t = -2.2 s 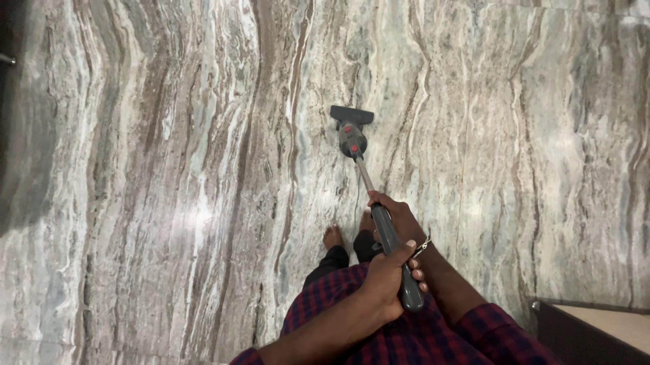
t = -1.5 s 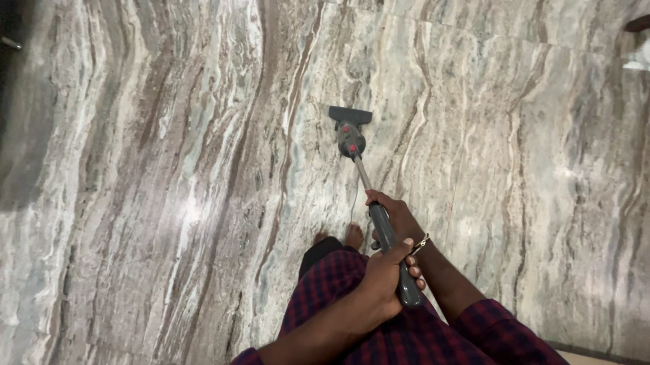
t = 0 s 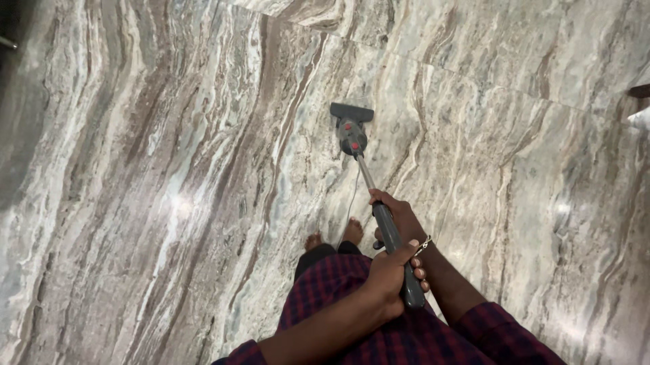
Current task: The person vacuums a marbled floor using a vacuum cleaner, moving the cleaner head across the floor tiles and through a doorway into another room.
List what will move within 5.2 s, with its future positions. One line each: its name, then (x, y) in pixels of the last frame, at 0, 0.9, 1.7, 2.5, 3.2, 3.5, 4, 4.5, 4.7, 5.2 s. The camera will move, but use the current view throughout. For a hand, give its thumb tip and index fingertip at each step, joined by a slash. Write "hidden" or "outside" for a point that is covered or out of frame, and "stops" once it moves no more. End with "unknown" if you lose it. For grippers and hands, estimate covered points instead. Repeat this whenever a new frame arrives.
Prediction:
grey stick vacuum cleaner: (354, 146) (366, 88) (388, 24) outside outside outside outside outside outside outside
left hand: (414, 241)/(411, 253) (427, 179)/(423, 190) (451, 105)/(446, 117) (435, 56)/(430, 69) (452, 14)/(446, 27) outside/(453, 3) outside outside outside outside
right hand: (376, 229)/(370, 190) (386, 172)/(380, 136) (405, 112)/(401, 77) (392, 71)/(391, 37) (408, 37)/(405, 3) (409, 20)/outside outside outside outside outside

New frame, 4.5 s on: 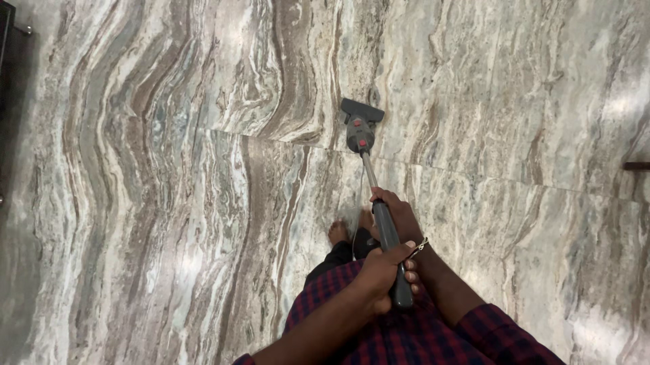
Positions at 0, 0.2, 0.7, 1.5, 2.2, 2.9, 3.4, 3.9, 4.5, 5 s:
grey stick vacuum cleaner: (363, 143) (366, 126) (384, 95) (374, 43) (403, 2) outside outside outside outside outside
left hand: (413, 244)/(406, 253) (409, 227)/(404, 236) (417, 202)/(414, 207) (387, 150)/(378, 156) (417, 103)/(409, 110) (424, 52)/(417, 59) (429, 25)/(417, 34) (452, 4)/(441, 12) outside outside
right hand: (371, 224)/(373, 188) (369, 212)/(373, 181) (380, 180)/(385, 147) (357, 134)/(369, 100) (381, 93)/(397, 59) (387, 40)/(410, 2) (397, 16)/outside outside outside outside

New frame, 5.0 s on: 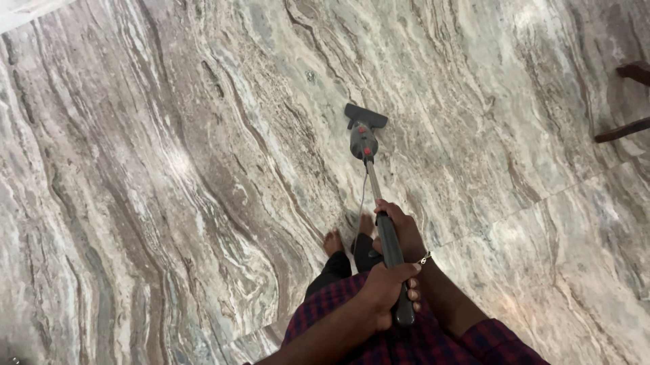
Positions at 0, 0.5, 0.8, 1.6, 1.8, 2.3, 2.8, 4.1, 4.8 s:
grey stick vacuum cleaner: (367, 152) (382, 123) (388, 109) (393, 64) (395, 55) (415, 32) (420, 9) outside outside
left hand: (418, 267)/(411, 271) (435, 233)/(428, 238) (445, 213)/(440, 218) (449, 165)/(441, 174) (452, 157)/(444, 166) (475, 127)/(466, 136) (479, 97)/(471, 106) (515, 22)/(506, 31) outside
right hand: (373, 241)/(377, 203) (391, 211)/(392, 175) (397, 197)/(397, 165) (398, 153)/(404, 118) (402, 147)/(407, 111) (424, 123)/(424, 87) (427, 99)/(427, 66) (462, 31)/outside outside

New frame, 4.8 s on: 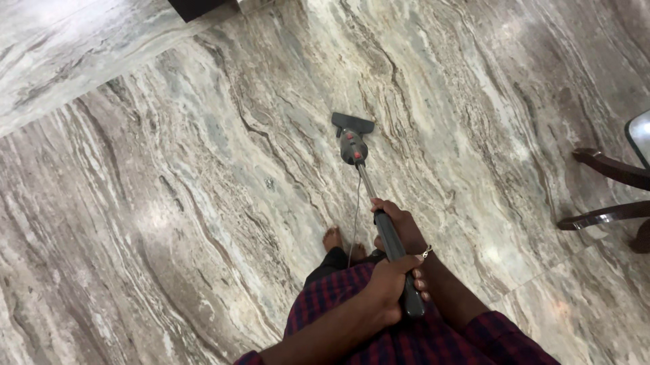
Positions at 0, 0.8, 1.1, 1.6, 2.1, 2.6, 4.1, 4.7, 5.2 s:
grey stick vacuum cleaner: (356, 155) (380, 111) (383, 97) (379, 69) (387, 47) (403, 17) outside outside outside
left hand: (421, 257)/(413, 263) (451, 203)/(443, 211) (455, 186)/(446, 196) (451, 158)/(443, 165) (460, 131)/(451, 138) (485, 96)/(476, 104) (489, 8)/(482, 18) outside outside
right hand: (372, 229)/(369, 202) (401, 195)/(396, 155) (405, 181)/(399, 142) (401, 157)/(396, 121) (406, 134)/(403, 98) (430, 103)/(422, 66) (433, 23)/outside outside outside

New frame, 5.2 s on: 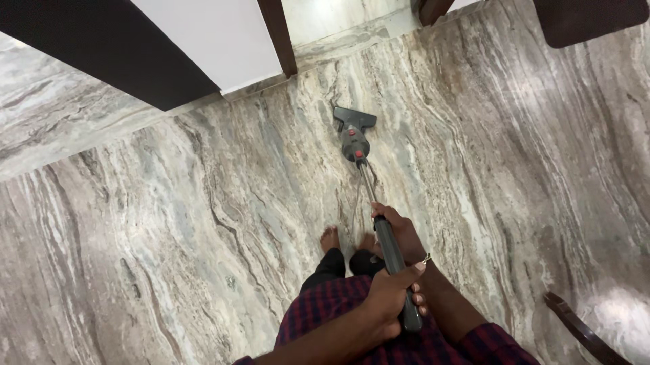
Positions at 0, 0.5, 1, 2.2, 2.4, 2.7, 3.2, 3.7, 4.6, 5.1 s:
grey stick vacuum cleaner: (359, 154) (375, 133) (382, 100) (393, 37) (397, 29) (397, 12) outside outside outside outside
left hand: (421, 264)/(409, 273) (449, 239)/(441, 246) (456, 195)/(446, 204) (442, 96)/(453, 119) (444, 87)/(455, 110) (442, 72)/(453, 95) (431, 58)/(438, 75) (437, 31)/(445, 48) (422, 1)/(434, 19) outside/(420, 3)
right hand: (371, 241)/(373, 203) (399, 223)/(394, 183) (406, 187)/(399, 150) (413, 118)/(406, 88) (415, 107)/(409, 83) (412, 90)/(407, 70) (403, 73)/(395, 61) (407, 53)/(398, 38) (400, 24)/(398, 5) (387, 6)/outside

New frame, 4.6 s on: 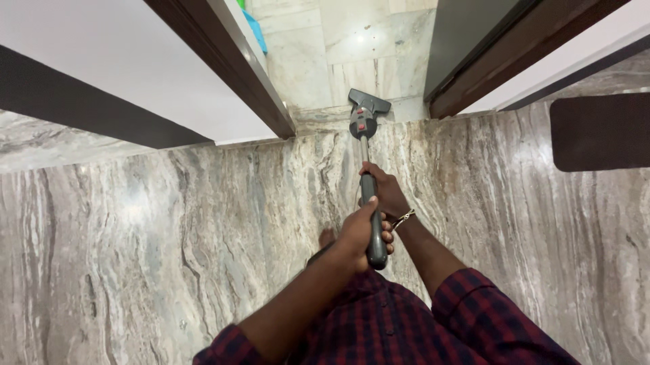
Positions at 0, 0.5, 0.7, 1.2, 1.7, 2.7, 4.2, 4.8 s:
grey stick vacuum cleaner: (363, 128) (357, 111) (355, 104) (358, 88) (375, 69) (378, 23) outside outside
left hand: (373, 197)/(382, 215) (361, 181)/(370, 199) (360, 173)/(368, 191) (369, 162)/(377, 179) (387, 142)/(393, 159) (382, 94)/(387, 113) (407, 28)/(412, 45) (410, 5)/(417, 21)
right hand: (358, 194)/(361, 174) (347, 176)/(350, 155) (347, 168)/(350, 152) (354, 164)/(358, 140) (369, 147)/(372, 119) (366, 105)/(373, 71) (389, 39)/(388, 7) (390, 14)/outside

